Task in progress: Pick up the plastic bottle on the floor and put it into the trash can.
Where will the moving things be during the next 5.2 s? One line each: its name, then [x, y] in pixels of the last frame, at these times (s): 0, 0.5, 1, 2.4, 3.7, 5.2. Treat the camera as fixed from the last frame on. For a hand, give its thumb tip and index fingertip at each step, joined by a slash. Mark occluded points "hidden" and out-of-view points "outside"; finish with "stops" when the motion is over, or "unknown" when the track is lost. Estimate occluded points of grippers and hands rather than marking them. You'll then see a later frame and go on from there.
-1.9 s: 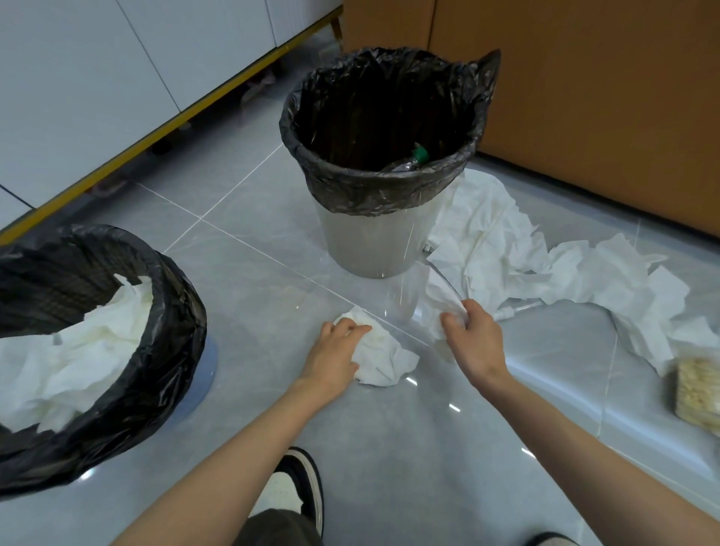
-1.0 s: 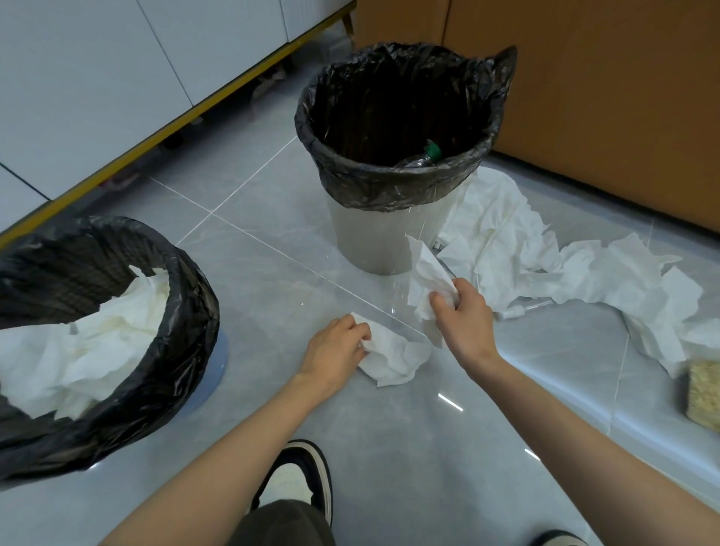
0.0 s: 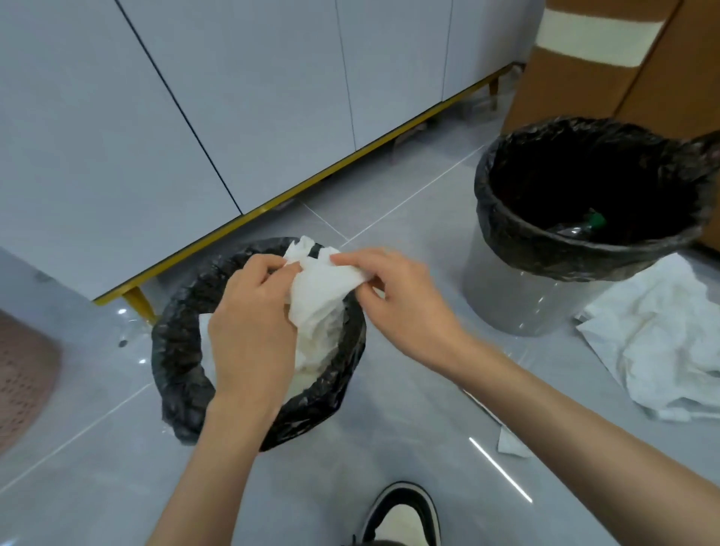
crumpled white tissue: [302, 257] [223, 264] hidden hidden hidden hidden
white tissue sheet: [323, 288] [256, 297] hidden hidden hidden hidden
folded white tissue: [509, 439] [509, 439] [509, 439] [577, 389] [541, 413] [296, 274]
folded white tissue: hidden hidden hidden [646, 375] [570, 446] [313, 318]
left hand: [285, 294]/[292, 269] [219, 303]/[236, 253] [419, 291]/[425, 262] [558, 392]/[563, 392] [523, 406]/[549, 407] [278, 275]/[281, 236]
right hand: [360, 276]/[331, 251] [358, 303]/[329, 284] [471, 342]/[451, 327] [654, 436]/[638, 415] [596, 465]/[579, 429] [357, 291]/[336, 277]

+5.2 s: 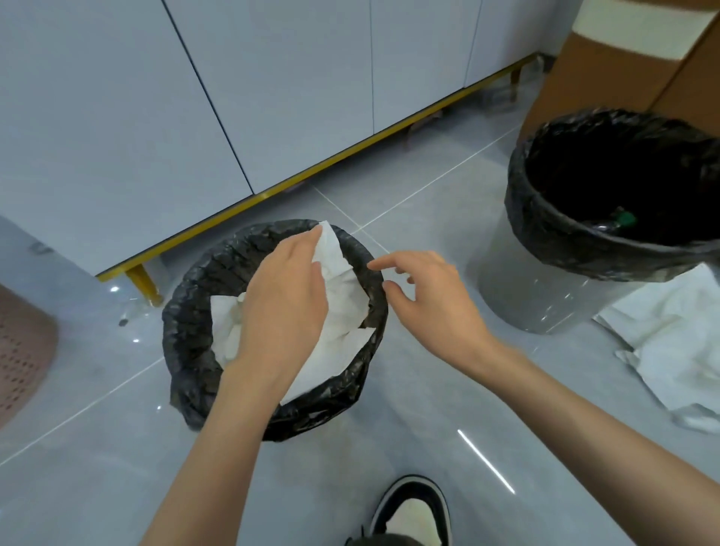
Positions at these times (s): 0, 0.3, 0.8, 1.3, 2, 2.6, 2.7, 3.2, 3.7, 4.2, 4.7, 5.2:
crumpled white tissue: hidden hidden hidden [684, 386] [711, 396] [668, 394] [667, 398] [598, 378] [595, 372] [529, 386] [546, 393] [520, 251]
folded white tissue: hidden hidden hidden hidden [700, 367] [700, 367] [700, 367] [700, 367] [669, 363] [623, 413] [598, 432] [555, 292]
left hand: [309, 259]/[313, 218] [431, 253]/[432, 211] [580, 353]/[593, 333] [599, 364]/[603, 346] [595, 370]/[602, 351] [659, 420]/[683, 358] [669, 420]/[677, 387] [580, 369]/[587, 371] [567, 365]/[593, 366] [507, 390]/[525, 391] [520, 395]/[536, 394] [506, 266]/[514, 245]
right hand: [390, 281]/[367, 265] [460, 292]/[441, 274] [632, 364]/[613, 344] outside/[711, 403] [690, 427]/[672, 408] [682, 398]/[707, 395] [677, 401]/[707, 402] [660, 396]/[650, 367] [658, 383]/[646, 372] [611, 412]/[615, 398] [595, 422]/[589, 406] [520, 289]/[538, 278]

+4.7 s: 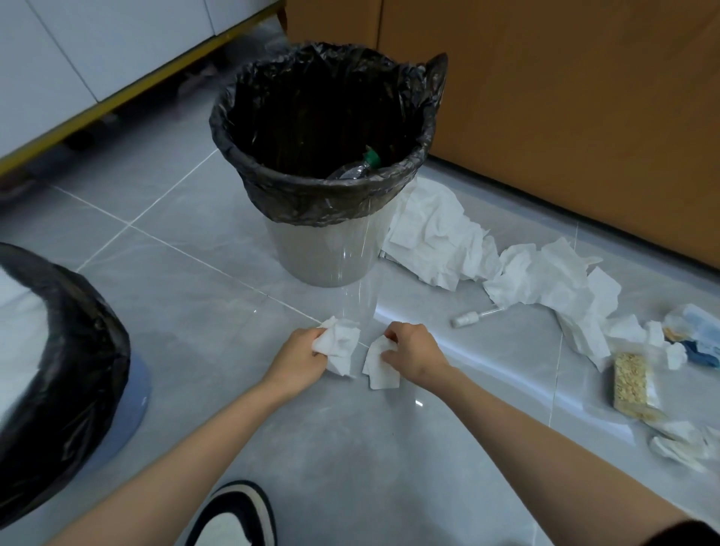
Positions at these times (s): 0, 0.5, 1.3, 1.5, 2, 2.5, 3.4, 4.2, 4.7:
crumpled white tissue: [338, 343] [166, 221] [52, 346] hidden hidden hidden hidden hidden hidden
folded white tissue: [381, 362] [169, 265] outside hidden hidden hidden hidden hidden hidden
small clear plastic bottle with white cap: [477, 316] [477, 316] [477, 316] [477, 316] [477, 316] [474, 327] [468, 346] [441, 154] hidden
left hand: [315, 355]/[334, 346] [131, 246]/[158, 215] [17, 382]/[34, 331] outside [159, 247]/[166, 204] [404, 314]/[415, 291] [432, 317]/[440, 288] [313, 204]/[345, 165] [237, 265]/[288, 209]
right hand: [390, 350]/[386, 337] [216, 261]/[224, 245] [82, 290]/[57, 288] [104, 272]/[73, 259] [258, 261]/[239, 248] [464, 313]/[457, 296] [495, 354]/[479, 331] [450, 140]/[452, 146] [362, 164]/[356, 150]

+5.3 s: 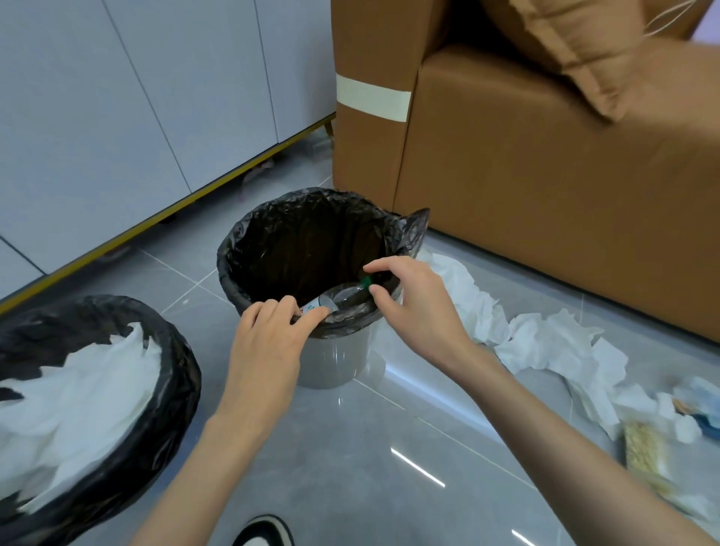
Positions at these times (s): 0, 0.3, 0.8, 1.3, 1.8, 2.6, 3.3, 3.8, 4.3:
left hand: [272, 355]/[314, 312] [359, 326]/[365, 278] outside outside outside outside outside outside outside
right hand: [374, 283]/[363, 265] [397, 286]/[382, 266] outside/[696, 368] outside outside outside outside outside outside

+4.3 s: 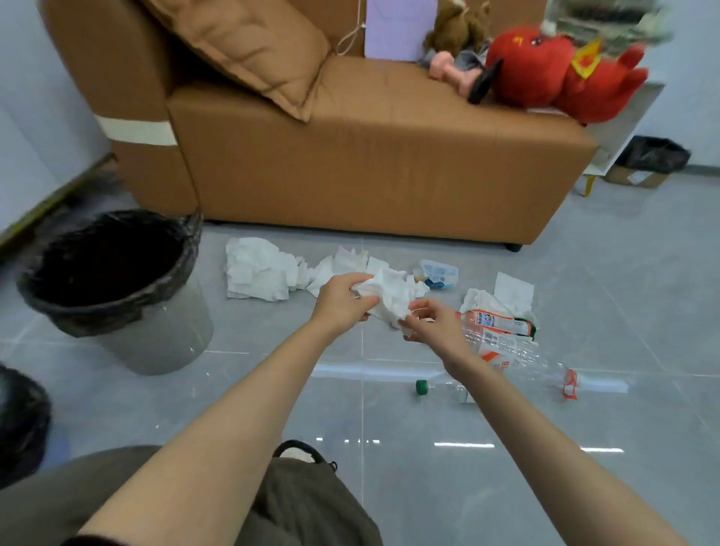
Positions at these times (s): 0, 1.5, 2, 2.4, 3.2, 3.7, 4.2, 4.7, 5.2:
crumpled white tissue: [377, 288] outside hidden hidden hidden hidden hidden hidden hidden
crumpled white tissue: [399, 304] outside hidden hidden hidden hidden hidden hidden hidden
long wrinkled white tissue: hidden hidden hidden hidden hidden [277, 262] [280, 263] [269, 307] [262, 312]
left hand: [373, 299]/[377, 280] outside outside outside [232, 229]/[237, 222] [237, 279]/[240, 274] [238, 293]/[241, 288] [268, 323]/[254, 280] [250, 316]/[241, 318]
right hand: [400, 318]/[405, 312] outside outside [84, 244]/[78, 242] [286, 243]/[280, 249] [289, 276]/[290, 268] [287, 273]/[286, 269] [278, 294]/[288, 288] [278, 293]/[279, 289]

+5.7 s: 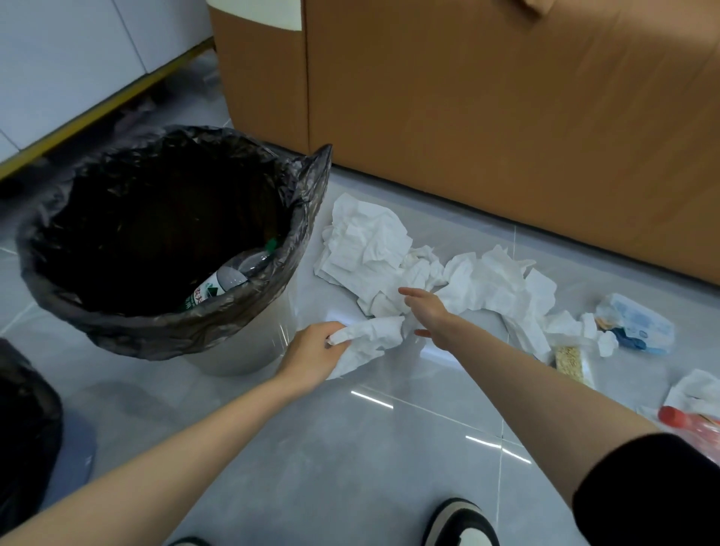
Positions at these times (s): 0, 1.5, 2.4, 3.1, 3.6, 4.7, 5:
long wrinkled white tissue: [367, 342] [394, 201] [210, 282] hidden hidden hidden hidden
twisted white tissue: [403, 281] [453, 149] hidden [227, 240] stops
small crumpled white tissue: [380, 305] [380, 305] [380, 305] [390, 311] [364, 344] [349, 347] [321, 368]
flat white tissue: hidden [461, 286] [461, 286] [461, 286] [461, 286] [429, 318] [387, 387]
left hand: [342, 335]/[330, 345] [363, 199]/[380, 203] [198, 182]/[200, 144] [350, 285]/[363, 272] [361, 344]/[354, 305] [325, 349]/[335, 345] [296, 371]/[316, 373]
right hand: [411, 301]/[397, 289] [465, 179]/[467, 147] [277, 153]/[263, 128] [396, 349]/[385, 337] [389, 347]/[372, 348] [426, 349]/[416, 354] [386, 367]/[384, 360]

